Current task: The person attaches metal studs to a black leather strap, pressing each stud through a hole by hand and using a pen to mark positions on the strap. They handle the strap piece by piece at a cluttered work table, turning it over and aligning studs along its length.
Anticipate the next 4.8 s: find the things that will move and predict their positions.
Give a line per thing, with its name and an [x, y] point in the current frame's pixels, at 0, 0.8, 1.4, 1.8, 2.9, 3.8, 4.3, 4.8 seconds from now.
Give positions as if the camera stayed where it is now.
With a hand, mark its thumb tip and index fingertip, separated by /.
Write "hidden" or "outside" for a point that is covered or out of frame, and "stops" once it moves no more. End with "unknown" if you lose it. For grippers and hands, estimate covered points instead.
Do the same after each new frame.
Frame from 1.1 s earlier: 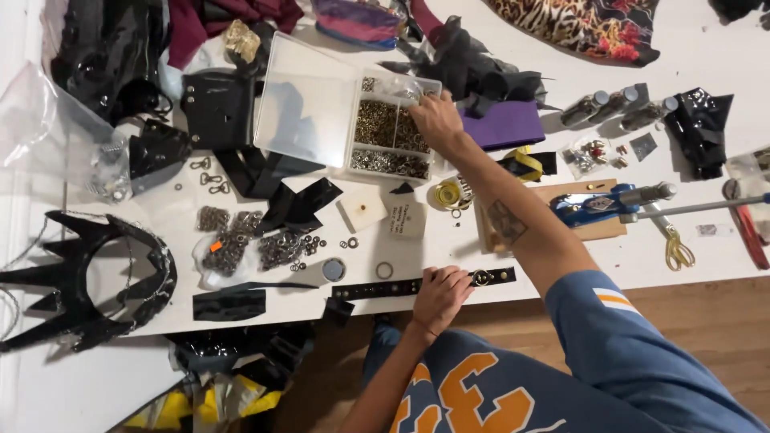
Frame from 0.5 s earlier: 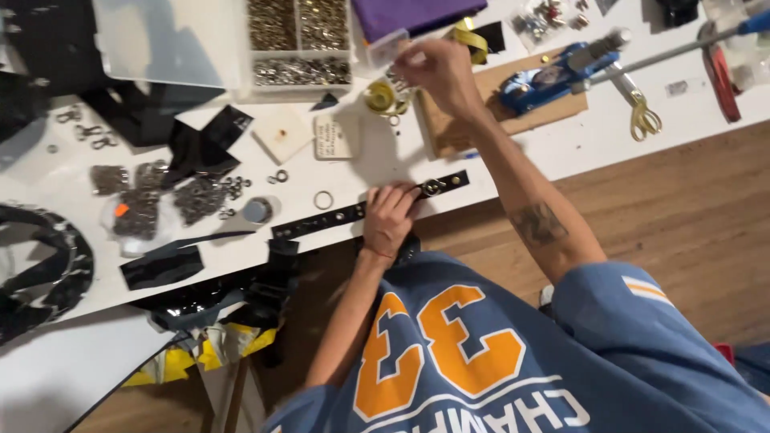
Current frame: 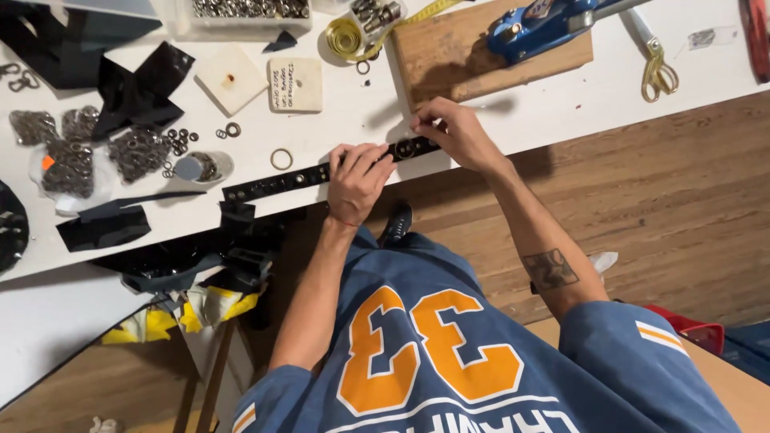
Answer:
left hand: [392, 164]/[388, 153] [382, 159]/[385, 146] [383, 156]/[385, 143] [382, 158]/[383, 146] [380, 176]/[383, 156] stops
right hand: [419, 127]/[420, 122] [419, 172]/[402, 156] [414, 163]/[409, 154] [417, 170]/[399, 155] [426, 164]/[408, 154] [407, 144]/[406, 138] [401, 146]/[400, 142] [399, 145]/[402, 145]

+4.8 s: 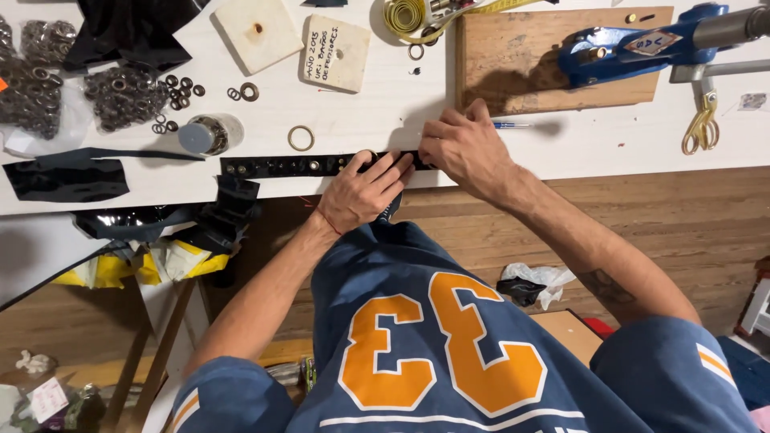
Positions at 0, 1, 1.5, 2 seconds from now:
right hand: [430, 157]/[432, 157] [465, 173]/[467, 167] [455, 192]/[456, 163] [447, 178]/[461, 163]

